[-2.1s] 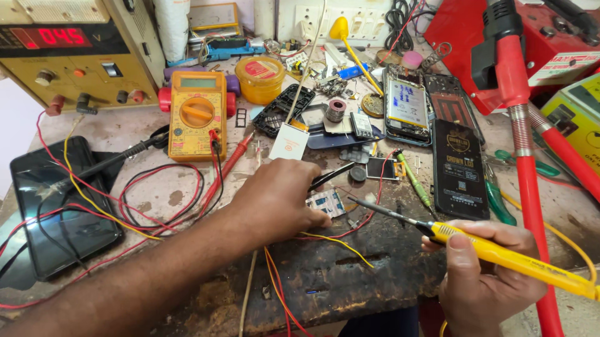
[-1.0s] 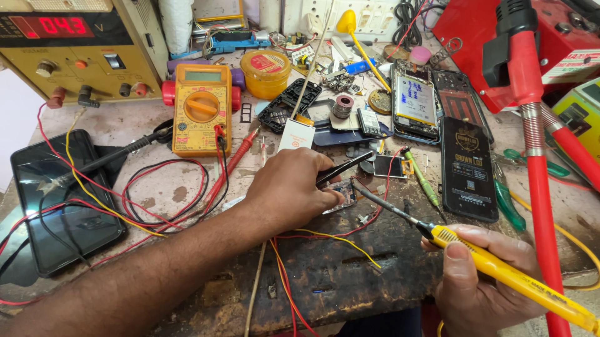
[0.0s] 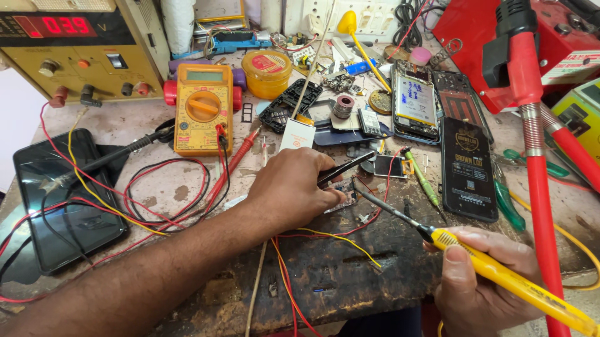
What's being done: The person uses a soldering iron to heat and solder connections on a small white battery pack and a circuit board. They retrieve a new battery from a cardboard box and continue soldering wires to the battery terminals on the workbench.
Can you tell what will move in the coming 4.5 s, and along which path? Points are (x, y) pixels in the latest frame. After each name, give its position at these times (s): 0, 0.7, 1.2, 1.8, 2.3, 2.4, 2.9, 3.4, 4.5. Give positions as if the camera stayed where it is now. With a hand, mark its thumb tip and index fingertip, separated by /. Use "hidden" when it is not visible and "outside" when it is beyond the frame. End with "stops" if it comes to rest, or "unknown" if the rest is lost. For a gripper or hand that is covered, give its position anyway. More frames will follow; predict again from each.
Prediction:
yellow soldering iron: (476, 260) (476, 263) (477, 264) (477, 263) (476, 265) (477, 266) (476, 266) (476, 266) (458, 279)
right hand: (455, 241)/(477, 235) (458, 246)/(474, 243) (461, 251)/(476, 249) (460, 249)/(477, 247) (459, 251)/(477, 249) (460, 251)/(476, 250) (461, 252)/(479, 251) (461, 254)/(479, 253) (439, 265)/(460, 254)

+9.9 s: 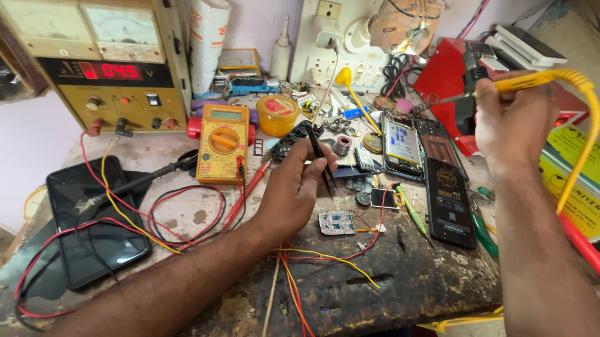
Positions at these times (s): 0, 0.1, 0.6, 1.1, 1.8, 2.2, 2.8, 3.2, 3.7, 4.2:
yellow soldering iron: (497, 87) (487, 91) (492, 79) (451, 101) stops
black tweezers: (320, 159) (318, 157) (312, 149) (312, 147) (305, 138) (290, 140) (263, 110) (274, 111) (281, 109) (250, 95)
yellow-green cardboard box: (572, 173) (572, 173) (572, 173) (572, 173) (598, 158) (543, 143) (351, 122) (359, 122) (365, 112) (346, 124)
left hand: (321, 161)/(327, 155) (320, 161)/(323, 153) (313, 152)/(318, 145) (318, 153)/(326, 145) (312, 148)/(321, 146) (322, 139)/(324, 139) (289, 119)/(288, 84) (301, 132)/(297, 90) (317, 147)/(309, 88) (279, 85)/(284, 112)
right hand: (484, 86)/(493, 87) (469, 93)/(478, 96) (487, 77)/(489, 83) (402, 146)/(439, 129) (580, 183)/outside (491, 216)/(574, 120) (360, 174)/(356, 90) (368, 159)/(418, 103) (396, 140)/(418, 109) (376, 139)/(411, 102)

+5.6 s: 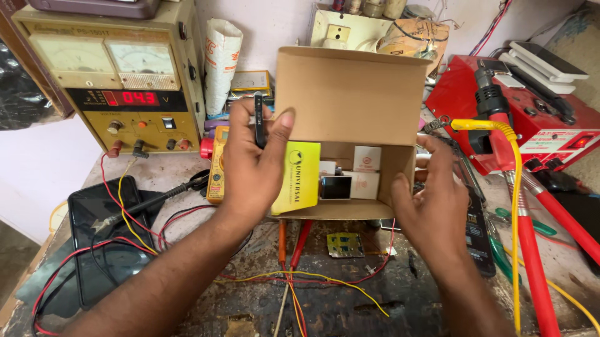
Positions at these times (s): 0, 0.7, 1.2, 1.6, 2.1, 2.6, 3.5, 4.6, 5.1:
black tweezers: (260, 124) (265, 138) (269, 151) (273, 158) (260, 137) (200, 93) (197, 92) (251, 122) (257, 137)
yellow-green cardboard box: (345, 173) (337, 174) (339, 176) (342, 180) (326, 167) (293, 133) (288, 126) (315, 156) (315, 166)
flat white-backed phone part with black face: (336, 187) (336, 187) (327, 175) (321, 165) (313, 153) (377, 215) hidden (363, 230) (363, 230)
flat white phone part with red stamp: (318, 203) (318, 203) (318, 203) (318, 203) (318, 203) (318, 203) (318, 198) (322, 175) (322, 175)
left hand: (289, 112)/(275, 110) (284, 152)/(301, 127) (278, 173)/(309, 136) (283, 178)/(312, 146) (276, 157)/(298, 124) (227, 113)/(249, 87) (223, 116)/(245, 82) (265, 143)/(291, 106) (270, 156)/(295, 120)
right hand: (399, 174)/(423, 137) (386, 188)/(390, 171) (330, 199)/(322, 179) (317, 185)/(314, 158) (323, 161)/(325, 146) (380, 205)/(373, 189) (308, 215)/(332, 202) (408, 157)/(401, 137) (355, 170)/(333, 157)

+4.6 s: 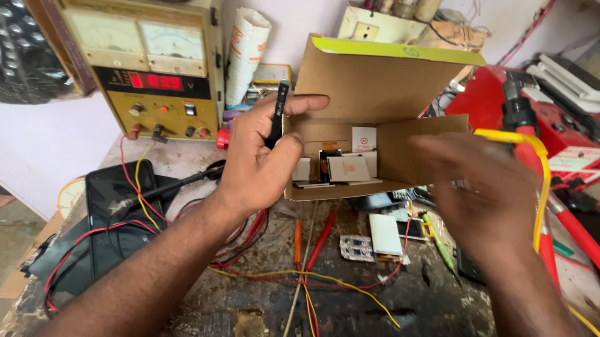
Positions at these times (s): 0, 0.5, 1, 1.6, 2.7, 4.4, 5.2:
black tweezers: (278, 115) (284, 130) (289, 132) (292, 136) (272, 117) (325, 156) (332, 165)
yellow-green cardboard box: (354, 154) (355, 164) (357, 166) (360, 161) (379, 169) (582, 202) (582, 202)
flat white-backed phone part with black face: (385, 234) (385, 234) (385, 234) (385, 234) (385, 234) (385, 234) (368, 214)
flat white phone part with red stamp: (349, 168) (349, 168) (344, 181) (362, 183) hidden hidden hidden
left hand: (291, 137)/(320, 102) (295, 151)/(323, 116) (298, 155)/(323, 120) (301, 158)/(325, 119) (314, 141)/(319, 127) (349, 174)/(355, 162) (363, 198)/(349, 176)
right hand: (434, 161)/(430, 141) (371, 171)/(350, 156) (358, 175)/(347, 161) (515, 146)/(501, 132) (471, 169)/(466, 126) unknown

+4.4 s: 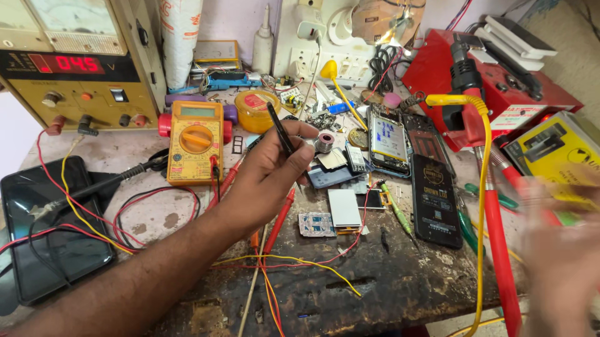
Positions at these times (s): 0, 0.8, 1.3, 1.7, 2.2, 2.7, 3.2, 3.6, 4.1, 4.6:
yellow soldering iron: (437, 99) (437, 99) (437, 99) (437, 99) (440, 100) (433, 123) (431, 135) (456, 200) (453, 213) (430, 225)
black tweezers: (283, 136) (291, 145) (314, 173) (308, 163) (309, 164) (297, 156) (293, 160) (292, 165) (296, 170) (298, 172)
flat white-backed phone part with black face: (344, 208) (332, 193) (320, 205) (335, 176) (329, 201) (312, 187) (298, 196) (294, 202) (290, 208) (291, 211)
left hand: (310, 153)/(316, 140) (324, 177)/(311, 156) (329, 222)/(326, 180) (329, 184)/(328, 184) (328, 184)/(330, 191) (307, 173)/(316, 168) (312, 192)/(321, 183) (308, 193)/(313, 184) (315, 210)/(319, 204) (312, 211)/(315, 206)

